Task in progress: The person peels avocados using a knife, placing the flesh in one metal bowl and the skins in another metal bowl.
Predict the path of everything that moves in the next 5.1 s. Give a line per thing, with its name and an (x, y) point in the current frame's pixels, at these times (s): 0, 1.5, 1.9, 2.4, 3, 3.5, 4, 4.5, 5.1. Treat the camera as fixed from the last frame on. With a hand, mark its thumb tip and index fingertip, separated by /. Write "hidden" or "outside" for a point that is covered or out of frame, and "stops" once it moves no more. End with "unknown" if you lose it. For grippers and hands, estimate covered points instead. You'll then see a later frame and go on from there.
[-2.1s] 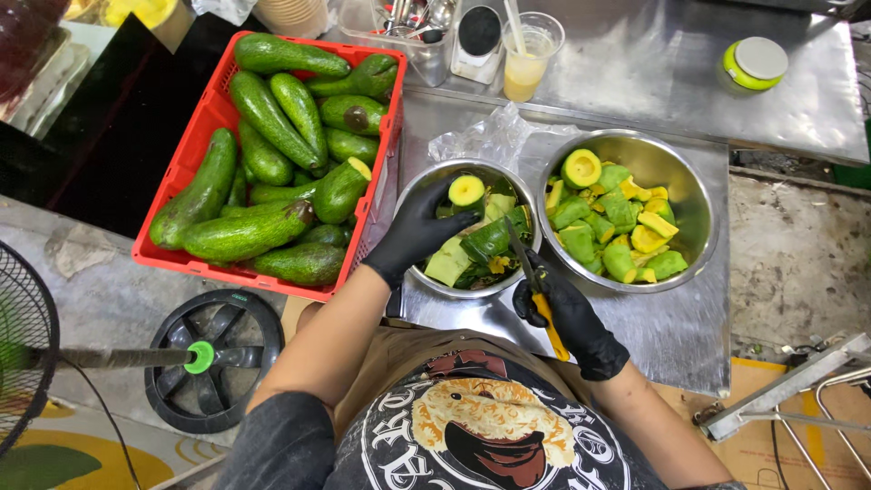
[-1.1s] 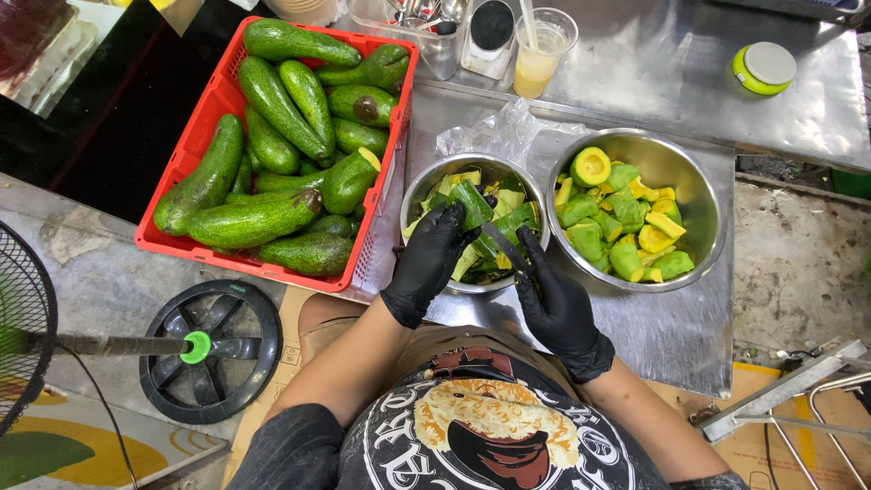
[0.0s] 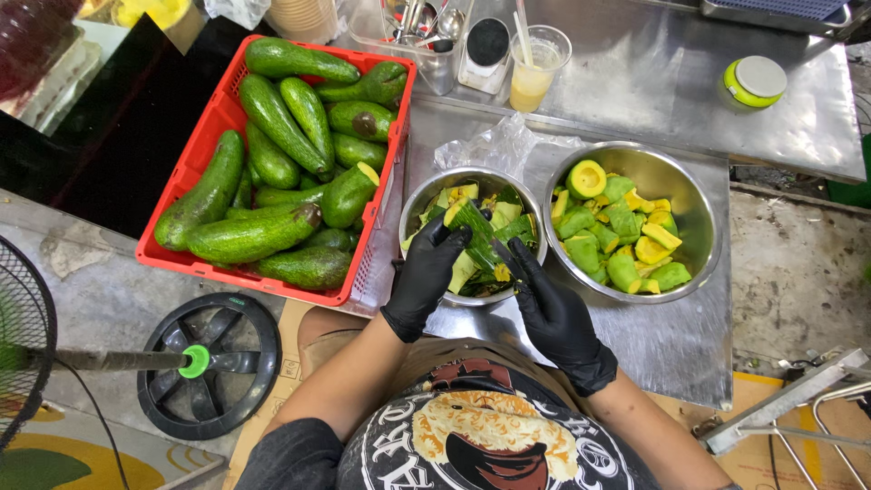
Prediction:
yellow-handled knife: (514, 268) (527, 280) (537, 261) (528, 275) (627, 294) (599, 298) (594, 301) (568, 300) (584, 316)
small avocado tip piece: (471, 229) (459, 231) (449, 233) (441, 227) (618, 167) (660, 201) stops
small strip of avocado skin: hidden (490, 229) (494, 218) (503, 243) stops
left hand: (467, 233)/(471, 212) (443, 228)/(467, 221) (440, 233)/(458, 208) (454, 249)/(443, 194) (599, 143)/(616, 147) (477, 240)/(471, 209) (473, 242)/(471, 239) (449, 263)/(447, 230) (342, 212)/(328, 170)
right hand: (516, 290)/(513, 246) (526, 258)/(509, 229) (546, 250)/(518, 221) (522, 252)/(510, 230) (642, 284)/(631, 248) (599, 291)/(591, 259) (590, 298)/(580, 273) (565, 298)/(558, 297) (582, 304)/(574, 306)

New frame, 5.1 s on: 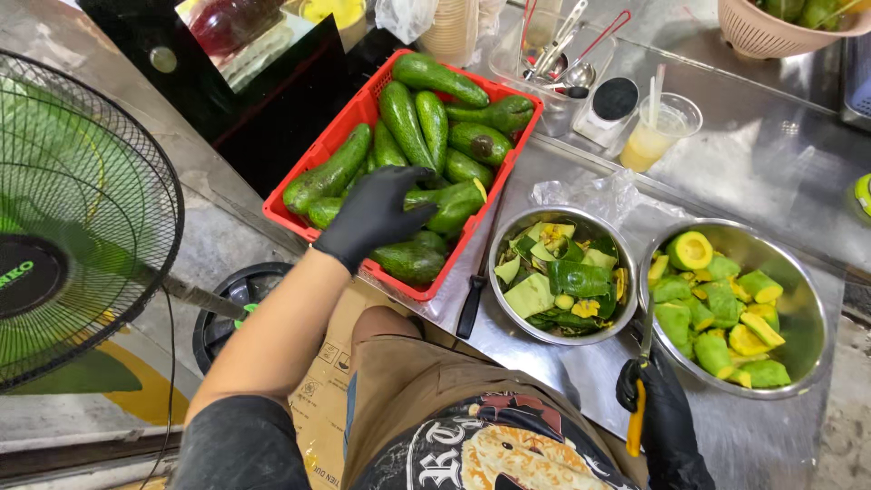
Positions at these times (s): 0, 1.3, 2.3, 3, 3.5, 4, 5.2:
yellow-handled knife: (642, 374) (649, 372) (545, 300) (553, 298) (549, 300) (549, 304) (584, 306)
avocado with cut-off tip: (446, 206) (411, 151) (544, 266) (544, 276) (546, 283) (549, 283) (538, 298)
left hand: (435, 211)/(432, 172) (398, 151)/(438, 147) (525, 299)/(519, 247) (532, 314)/(524, 246) (535, 319)/(530, 250) (536, 316)/(531, 251) (528, 321)/(530, 273)
right hand: (642, 361)/(633, 361) (664, 355)/(639, 347) (551, 298)/(542, 286) (560, 301)/(548, 290) (556, 305)/(548, 286) (553, 303)/(545, 291) (586, 285)/(564, 287)

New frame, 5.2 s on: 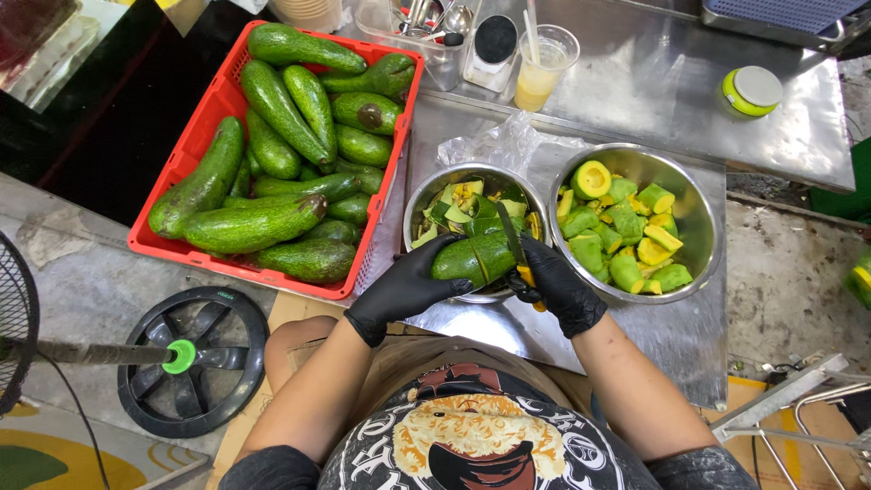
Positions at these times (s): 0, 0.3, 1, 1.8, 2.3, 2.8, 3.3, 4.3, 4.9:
yellow-handled knife: (520, 259) (516, 268) (580, 245) (517, 284) (518, 294) (505, 277) (500, 271) (490, 251) (494, 247)
avocado with cut-off tip: (476, 259) (482, 258) (549, 231) (449, 230) (447, 230) (440, 217) (445, 226) (456, 235) (456, 238)
left hand: (469, 287)/(463, 237) (476, 294)/(469, 235) (456, 258)/(440, 214) (471, 266)/(458, 197) (469, 262)/(454, 197) (421, 215)/(450, 191) (430, 229)/(453, 199) (423, 226)/(458, 209) (455, 226)/(471, 215)
right hand: (518, 237)/(498, 243) (510, 247)/(498, 266) (570, 216)/(523, 229) (523, 286)/(503, 247) (521, 296)/(499, 259) (512, 300)/(516, 253) (511, 297)/(515, 249) (496, 262)/(486, 230) (508, 257)/(499, 227)

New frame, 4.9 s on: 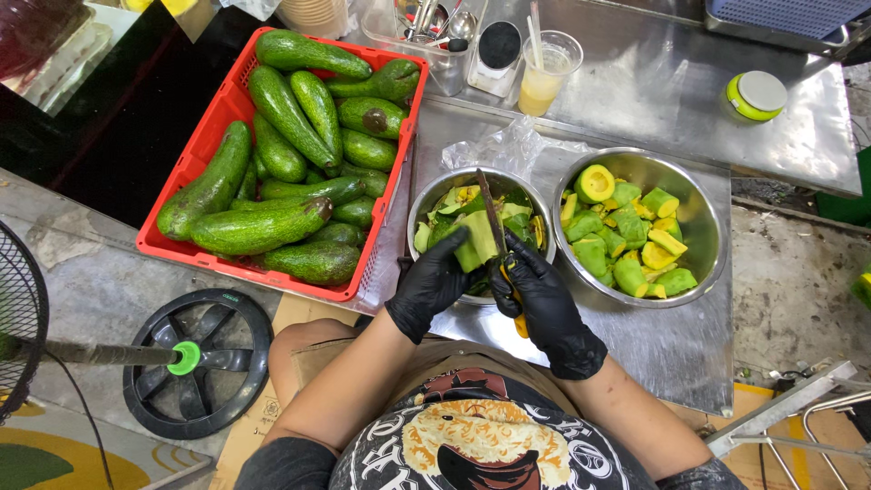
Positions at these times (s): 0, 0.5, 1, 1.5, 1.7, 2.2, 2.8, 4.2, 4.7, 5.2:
yellow-handled knife: (501, 252) (523, 230) (553, 212) (505, 241) (503, 267) (476, 253) (496, 252) (588, 254) (565, 232) (530, 205)
avocado with cut-off tip: (463, 242) (462, 244) (437, 231) (438, 227) (441, 228) (463, 230) (468, 228) (549, 241) (517, 222) (504, 223)
wide strip of avocado skin: (480, 234) (492, 214) (549, 174) (480, 243) (474, 235) stops
left hand: (462, 231)/(477, 220) (456, 224)/(475, 216) (448, 255)/(431, 193) (450, 255)/(427, 193) (448, 249)/(429, 198) (468, 247)/(453, 206) (462, 236)/(463, 208) (544, 238)/(556, 212) (510, 238)/(514, 194) (498, 246)/(503, 201)
right hand: (515, 262)/(506, 232) (541, 240)/(517, 211) (565, 192)/(552, 220) (509, 241)/(493, 229) (510, 246)/(495, 222) (482, 268)/(490, 220) (506, 259)/(496, 224) (563, 255)/(580, 218) (535, 244)/(558, 194) (515, 237)/(519, 213)

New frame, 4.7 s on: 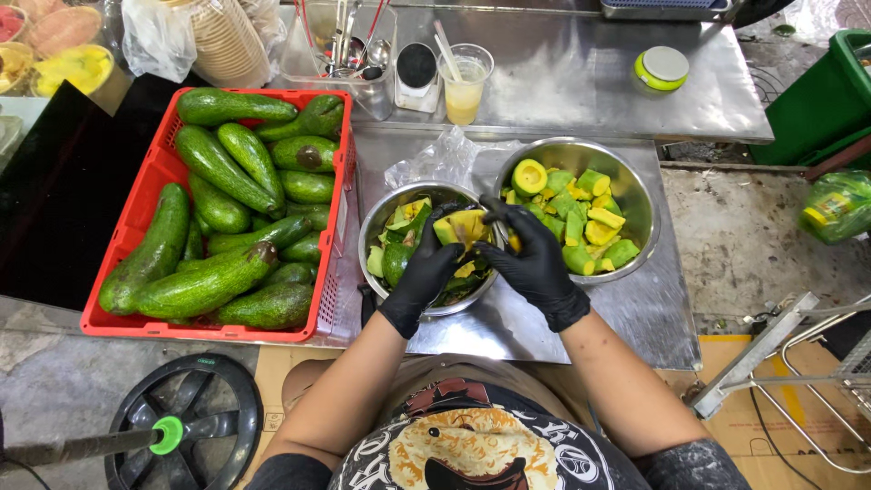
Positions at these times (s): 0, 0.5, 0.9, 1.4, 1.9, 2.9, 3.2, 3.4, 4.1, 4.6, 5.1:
yellow-handled knife: (504, 231) (469, 212) (479, 208) (483, 226) (418, 245) (402, 237) (450, 184) (449, 212) (445, 206) (444, 206) (530, 200)
avocado with cut-off tip: (461, 230) (450, 234) (439, 233) (389, 233) (418, 257) (414, 258) (391, 241) (370, 237) (369, 235) (367, 240) (401, 239)
left hand: (460, 246)/(456, 204) (451, 256)/(447, 212) (438, 253)/(435, 207) (385, 254)/(375, 210) (418, 274)/(418, 237) (413, 271)/(417, 238) (378, 247)/(389, 222) (358, 245)/(361, 216) (354, 245)/(359, 214) (349, 251)/(358, 219) (382, 245)/(399, 224)
right hand: (480, 248)/(490, 197) (461, 245)/(460, 221) (466, 236)/(470, 203) (474, 233)/(466, 226) (426, 251)/(409, 219) (415, 250)/(387, 217) (442, 216)/(433, 187) (452, 228)/(442, 202) (457, 221)/(451, 198) (457, 219)/(456, 202) (516, 196)/(515, 172)

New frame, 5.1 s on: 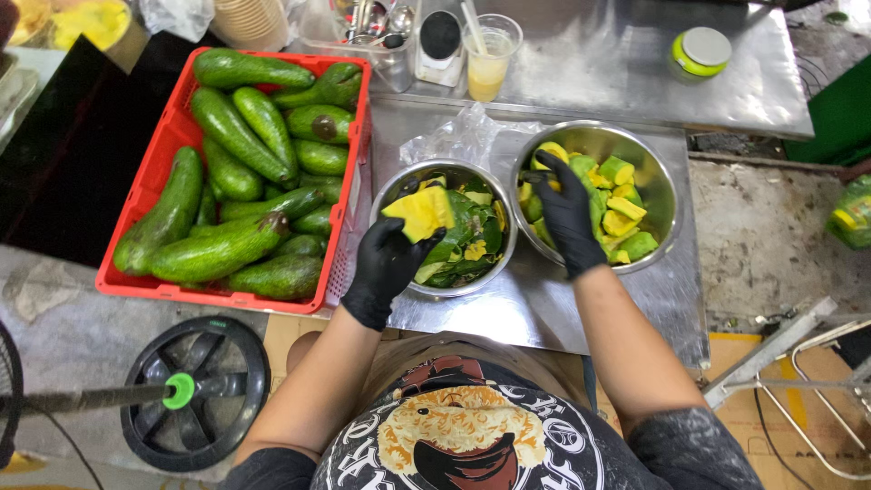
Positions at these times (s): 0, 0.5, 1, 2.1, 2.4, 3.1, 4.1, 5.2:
yellow-handled knife: (553, 181) (746, 222) (528, 238) (468, 243) (468, 237) (496, 225) (468, 229) (472, 230)
avocado with cut-off tip: (419, 214) (587, 193) (573, 199) stops
rounded avocado end piece: hidden (420, 239) (418, 242) (421, 229) (424, 236) (450, 244) (431, 203) (408, 210)
left hand: (399, 219)/(418, 199) (582, 241)/(584, 193) (412, 249)/(404, 224) (428, 257)/(419, 199) (432, 265)/(418, 209) (458, 268)/(448, 212) (444, 218)/(437, 198) (388, 208)/(407, 192)
right hand: (539, 176)/(539, 151) (730, 217)/(729, 192) (519, 250)/(526, 201) (488, 268)/(473, 233) (489, 256)/(473, 224) (469, 235)/(468, 229) (472, 226)/(465, 205) (468, 226)/(462, 193)

